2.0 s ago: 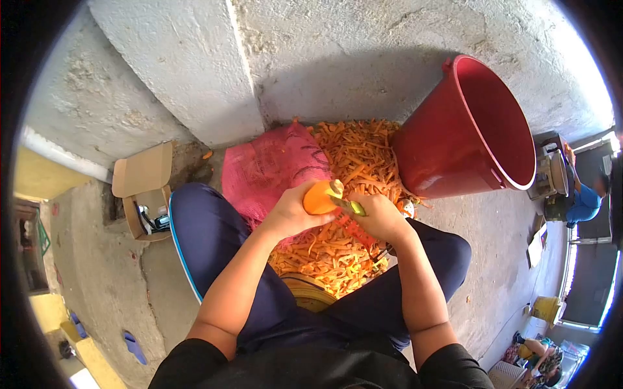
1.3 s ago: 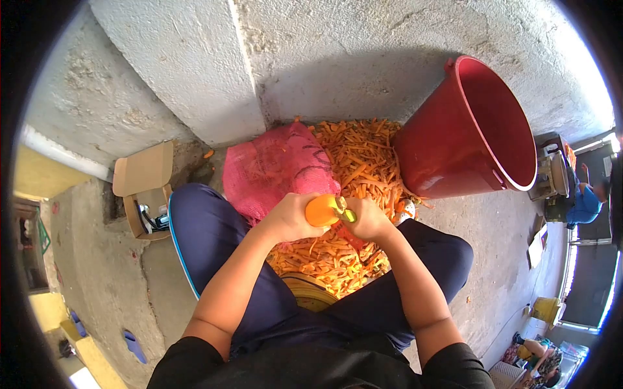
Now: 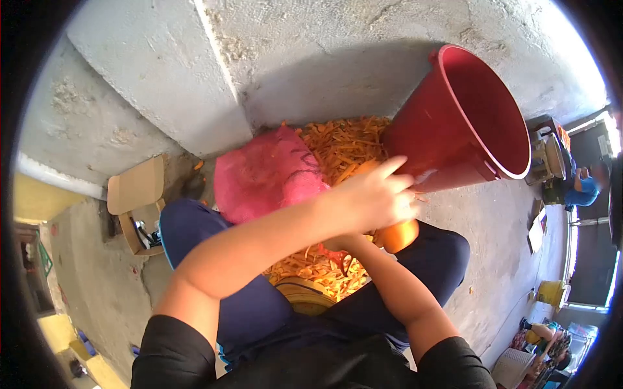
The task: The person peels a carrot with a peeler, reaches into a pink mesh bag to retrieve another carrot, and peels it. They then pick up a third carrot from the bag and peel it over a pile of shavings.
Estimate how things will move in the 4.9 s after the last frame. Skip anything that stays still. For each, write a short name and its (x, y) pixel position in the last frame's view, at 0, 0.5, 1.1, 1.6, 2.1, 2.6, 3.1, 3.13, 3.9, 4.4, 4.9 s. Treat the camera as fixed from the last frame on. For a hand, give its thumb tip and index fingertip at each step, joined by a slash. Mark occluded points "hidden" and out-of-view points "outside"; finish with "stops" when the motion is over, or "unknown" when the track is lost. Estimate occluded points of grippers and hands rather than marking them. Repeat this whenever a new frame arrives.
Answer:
green-handled knife: (339, 208) (367, 199) (372, 169) (361, 165) (358, 165) (357, 166) (354, 166) (353, 166) (356, 163) (358, 161) (374, 156)
orange plastic peeler: (337, 257) (381, 229) (383, 195) (372, 187) (366, 183) (365, 184) (363, 186) (363, 186) (363, 180) (364, 180) (372, 177)
left hand: (398, 212)/(411, 206) (281, 168)/(275, 162) (289, 187)/(286, 184) (286, 188)/(281, 189) (280, 183)/(275, 185) (277, 186)/(272, 188) (274, 189)/(270, 190) (275, 189)/(271, 190) (287, 196)/(282, 197) (281, 203)/(276, 203) (260, 191)/(261, 184)
right hand: (316, 232)/(314, 222) (376, 207)/(379, 206) (373, 174)/(380, 176) (361, 169)/(373, 171) (359, 168)/(365, 167) (361, 171)/(362, 167) (358, 171)/(362, 167) (358, 171)/(361, 167) (361, 167)/(362, 164) (359, 165)/(365, 163) (368, 162)/(376, 163)

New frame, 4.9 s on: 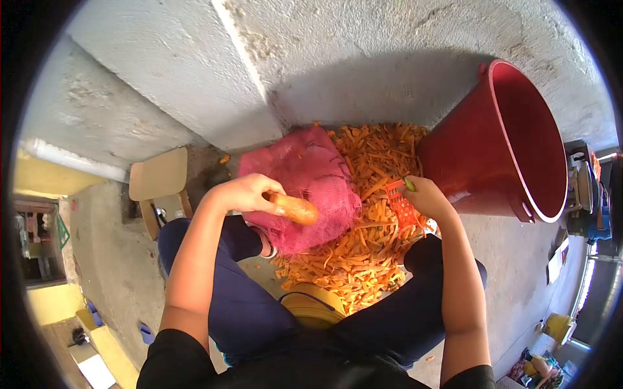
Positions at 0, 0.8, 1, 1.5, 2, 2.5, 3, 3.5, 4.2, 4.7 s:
slender carrot: (292, 208) (320, 207) (324, 202) (337, 213) (350, 229) (336, 219) (347, 228) (339, 228) (336, 230) (337, 221)
green-handled knife: (408, 183) (409, 173) (426, 160) (390, 174) (430, 149) (388, 176) (448, 147) (381, 183) (382, 192) (419, 171)
orange plastic peeler: (403, 206) (373, 187) (390, 171) (355, 188) (400, 157) (353, 188) (417, 153) (350, 196) (347, 202) (376, 182)
left hand: (280, 213)/(283, 203) (308, 177)/(330, 191) (313, 171)/(333, 183) (339, 183)/(359, 181) (348, 194)/(370, 215) (336, 183)/(358, 187) (344, 197)/(361, 211) (339, 188)/(360, 195) stops
right hand: (401, 189)/(409, 190) (386, 165)/(383, 160) (404, 149)/(399, 148) (366, 163)/(371, 160) (414, 140)/(417, 148) (363, 163)/(369, 159) (431, 133)/(432, 140) (361, 169)/(369, 163) (353, 178)/(361, 169) (386, 159)/(389, 157)

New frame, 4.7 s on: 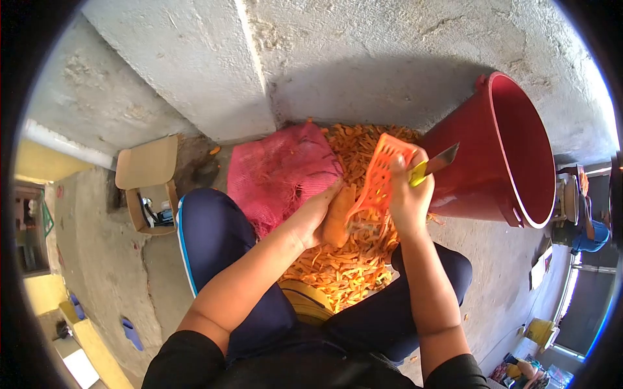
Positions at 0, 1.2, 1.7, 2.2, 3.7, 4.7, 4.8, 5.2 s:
slender carrot: (339, 216) (342, 228) (336, 218) (347, 228) (335, 218) (335, 216) (339, 217) (342, 222)
green-handled knife: (424, 170) (396, 186) (418, 175) (428, 156) (390, 187) (388, 187) (396, 176) (437, 156)
orange plastic peeler: (382, 179) (358, 198) (375, 186) (397, 163) (355, 197) (355, 196) (363, 186) (396, 164)
left hand: (339, 180)/(360, 193) (341, 184)/(363, 193) (338, 185)/(359, 196) (344, 194)/(362, 213) (334, 186)/(357, 190) (335, 185)/(357, 191) (334, 185)/(357, 195) (344, 197)/(358, 204)
right hand: (394, 157)/(395, 156) (370, 175)/(374, 172) (390, 161)/(389, 166) (413, 145)/(415, 152) (365, 173)/(369, 172) (367, 174)/(375, 167) (377, 166)/(385, 163) (415, 146)/(413, 151)

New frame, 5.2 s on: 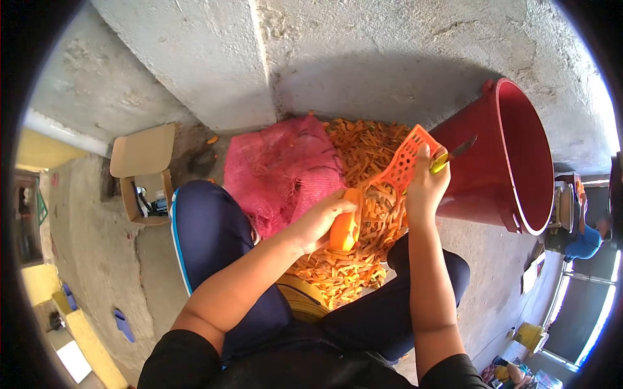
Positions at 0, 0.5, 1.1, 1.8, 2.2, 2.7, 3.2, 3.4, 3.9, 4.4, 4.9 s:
slender carrot: (346, 221) (343, 222) (335, 209) (313, 204) (317, 211) (328, 203) (350, 254) (344, 241) (338, 211) (337, 199) (334, 196)
green-handled knife: (446, 159) (407, 183) (435, 157) (354, 213) (355, 209) (348, 208) (353, 199) (343, 210) (353, 204) (366, 196) (353, 205)
orange plastic peeler: (404, 163) (369, 190) (402, 168) (365, 241) (370, 242) (356, 239) (358, 247) (358, 250) (348, 240) (353, 229) (354, 240)
left hand: (350, 195)/(362, 202) (346, 186)/(364, 195) (353, 207)/(355, 198) (332, 195)/(331, 190) (334, 204)/(332, 197) (332, 219)/(333, 198) (349, 269)/(358, 253) (350, 255)/(355, 239) (343, 225)/(352, 203) (337, 216)/(337, 190) (337, 212)/(335, 193)
right hand: (425, 147)/(422, 151) (383, 168)/(387, 167) (417, 147)/(420, 148) (359, 218)/(358, 206) (357, 215)/(361, 206) (349, 216)/(350, 209) (350, 206)/(352, 210) (341, 219)/(345, 220) (338, 211)/(329, 207) (357, 200)/(358, 199) (352, 211)/(356, 213)

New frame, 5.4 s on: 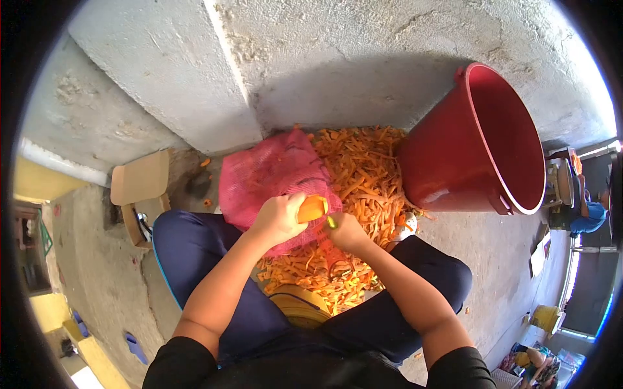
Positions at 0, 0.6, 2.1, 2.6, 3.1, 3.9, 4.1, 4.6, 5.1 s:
green-handled knife: (329, 219) (320, 254) (325, 235) (324, 233) (327, 226) (328, 215) (327, 215) (326, 218) (336, 210)
orange plastic peeler: (333, 253) (335, 275) (355, 259) (353, 253) (350, 245) (345, 231) (344, 230) (345, 233) (349, 233)
left hand: (305, 221)/(305, 203) (321, 230)/(322, 208) (280, 182)/(283, 185) (280, 212)/(279, 212) (272, 226)/(276, 225) (269, 207)/(270, 208) (273, 191)/(273, 191) (272, 191)/(272, 191) (264, 209)/(268, 210)
right hand: (325, 224)/(331, 227) (328, 260)/(329, 257) (338, 236)/(343, 236) (337, 233)/(341, 234) (335, 227)/(340, 223) (335, 216)/(340, 212) (334, 216)/(338, 210) (334, 218)/(338, 214) (342, 214)/(346, 211)

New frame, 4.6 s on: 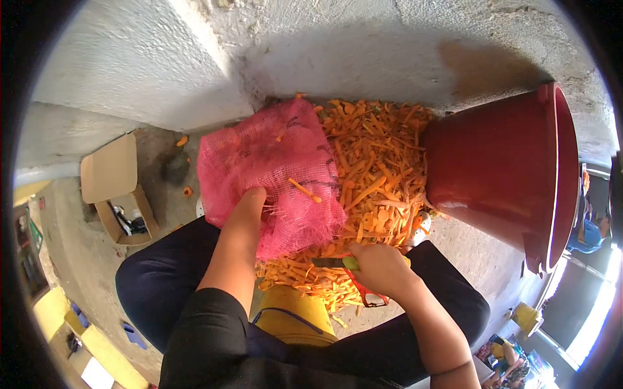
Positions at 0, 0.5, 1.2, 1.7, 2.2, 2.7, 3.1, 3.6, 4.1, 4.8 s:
thick unpeeled carrot: hidden hidden (304, 317) (321, 310) (327, 307) (331, 327) (317, 318) (334, 338) (337, 348) (341, 343)
green-handled knife: (343, 263) (360, 263) (424, 303) (362, 323) (341, 320) (417, 255) (344, 314) (409, 250) (382, 267) (441, 311)
orange plastic peeler: (366, 288) (373, 293) (391, 323) (363, 350) (353, 348) (406, 295) (352, 344) (396, 274) (370, 300) (382, 322)
left hand: (266, 175)/(265, 173) (256, 209)/(260, 208) (290, 318)/(299, 297) (322, 332)/(313, 289) (332, 329)/(336, 311) (335, 345)/(334, 317) (328, 336)/(327, 323) (333, 362)/(339, 333) (321, 362)/(335, 334) (339, 318)/(362, 335)
right hand: (354, 266)/(359, 257) (369, 272)/(373, 264) (404, 311)/(406, 308) (368, 333)/(377, 323) (354, 330)/(363, 320) (411, 267)/(413, 267) (352, 323)/(362, 314) (408, 260)/(411, 260) (375, 278)/(379, 272) (430, 306)/(416, 297)

